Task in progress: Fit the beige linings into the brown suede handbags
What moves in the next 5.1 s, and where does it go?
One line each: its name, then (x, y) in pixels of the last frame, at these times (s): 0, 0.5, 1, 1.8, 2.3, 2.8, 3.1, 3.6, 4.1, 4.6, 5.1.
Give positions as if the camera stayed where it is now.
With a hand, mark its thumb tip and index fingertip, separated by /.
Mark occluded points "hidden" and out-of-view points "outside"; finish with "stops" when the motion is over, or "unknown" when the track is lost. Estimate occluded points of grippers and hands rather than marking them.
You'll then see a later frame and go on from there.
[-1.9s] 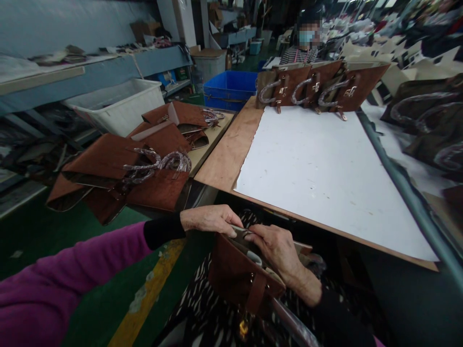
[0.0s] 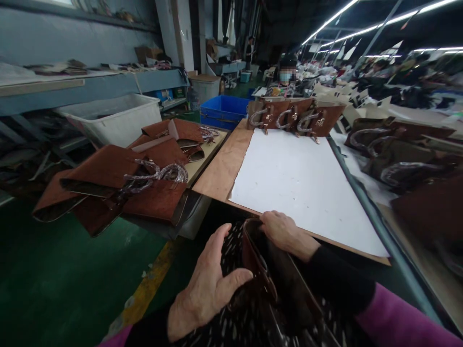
brown suede handbag with beige lining: (279, 280) (281, 266) (259, 294) (252, 279) stops
left hand: (245, 269)/(228, 227) (261, 269)/(245, 218) (220, 267)/(230, 257) (234, 243)/(234, 246) (245, 242)/(243, 245) (247, 243)/(246, 244) (251, 245)/(249, 244) (252, 243)/(249, 241) (252, 242)/(249, 241) (252, 241)/(247, 244) (241, 242)/(241, 244)
right hand: (263, 226)/(263, 229) (275, 223)/(276, 221) (277, 264)/(265, 254) (254, 236)/(261, 247) (254, 239)/(265, 245) (252, 239)/(254, 247) (253, 239)/(256, 246) (256, 239)/(257, 246) (255, 239)/(257, 244) (254, 240)/(256, 247) (252, 240)/(258, 248)

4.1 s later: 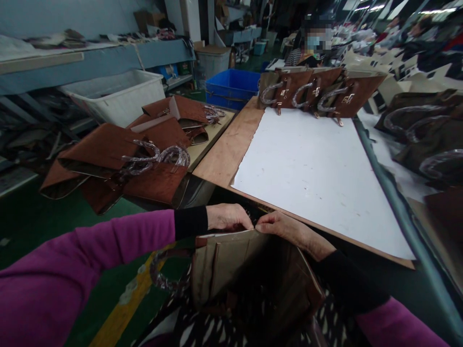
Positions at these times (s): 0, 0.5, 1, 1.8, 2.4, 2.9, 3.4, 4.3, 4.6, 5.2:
brown suede handbag with beige lining: (252, 276) (252, 276) (249, 275) (245, 277) (243, 279) (241, 277) (235, 277) (251, 276) (248, 272) (250, 275)
left hand: (253, 233)/(250, 232) (253, 232)/(248, 235) (240, 232)/(241, 235) (233, 233)/(232, 238) (233, 233)/(229, 241) (223, 236)/(221, 242) (212, 237)/(212, 244) (207, 240)/(207, 250) (246, 239)/(241, 228) (266, 236)/(260, 228)
right hand: (256, 230)/(258, 235) (256, 231)/(257, 238) (253, 231)/(260, 239) (245, 235)/(251, 242) (238, 240)/(242, 244) (237, 241)/(242, 246) (229, 239)/(239, 245) (279, 240)/(270, 233) (275, 242)/(267, 234) (275, 231)/(275, 239)

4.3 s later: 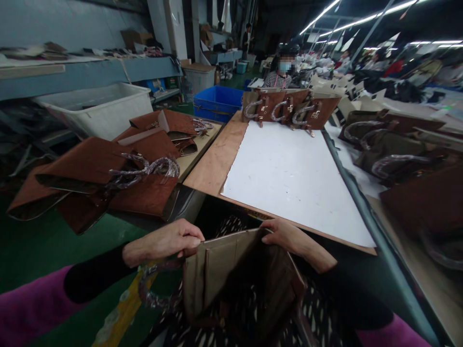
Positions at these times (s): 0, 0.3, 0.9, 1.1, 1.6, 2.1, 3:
left hand: (200, 246)/(200, 257) (236, 242)/(232, 233) (255, 239)/(249, 232) (252, 241)/(255, 229) (252, 225)/(243, 229) (250, 228)/(242, 231) (255, 229)/(259, 229)
right hand: (266, 242)/(258, 236) (263, 243)/(256, 237) (262, 233)/(263, 241) (261, 237)/(261, 240) (262, 233)/(260, 237) (259, 229)/(261, 234) (265, 248)/(271, 253)

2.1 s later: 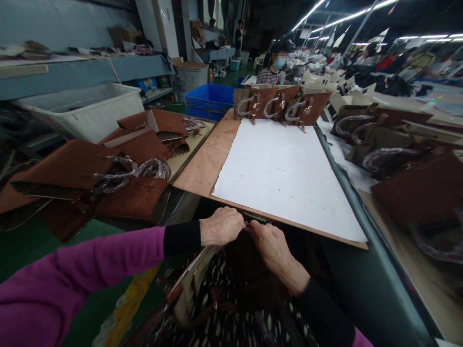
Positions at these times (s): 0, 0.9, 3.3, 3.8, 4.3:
brown suede handbag with beige lining: (233, 280) (229, 278) (196, 125) stops
left hand: (241, 228)/(233, 232) (246, 229)/(250, 229) (193, 139)/(195, 143) (211, 189)/(213, 194) (244, 127)/(243, 129)
right hand: (251, 229)/(253, 234) (256, 249)/(263, 253) unknown

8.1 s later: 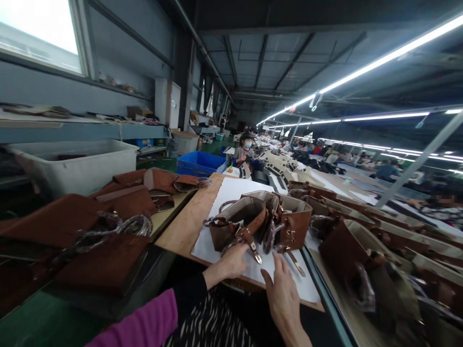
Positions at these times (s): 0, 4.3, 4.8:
brown suede handbag with beige lining: hidden (253, 285) (220, 303)
right hand: (269, 270)/(272, 253) (279, 283)/(274, 275) (249, 293)/(243, 288)

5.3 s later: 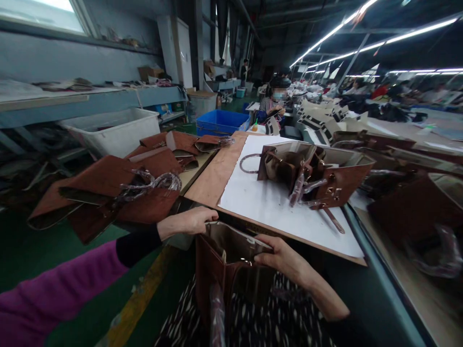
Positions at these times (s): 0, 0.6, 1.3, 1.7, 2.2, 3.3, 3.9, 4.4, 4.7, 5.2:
brown suede handbag with beige lining: (233, 265) (241, 263) (242, 265) (243, 262) stops
left hand: (205, 231)/(217, 230) (241, 235)/(245, 235) (243, 240)/(241, 241) (246, 239)/(254, 238) (246, 241)/(251, 250) (235, 240)/(234, 234) (235, 238)/(232, 231) (234, 238)/(232, 233) (235, 234)/(233, 232) (235, 231)/(234, 231)
right hand: (259, 262)/(252, 254) (262, 250)/(254, 243) (263, 249)/(256, 243) (260, 244)/(256, 239) (260, 246)/(257, 239) (267, 239)/(260, 240) (268, 238)/(261, 240) (268, 241)/(262, 242) stops

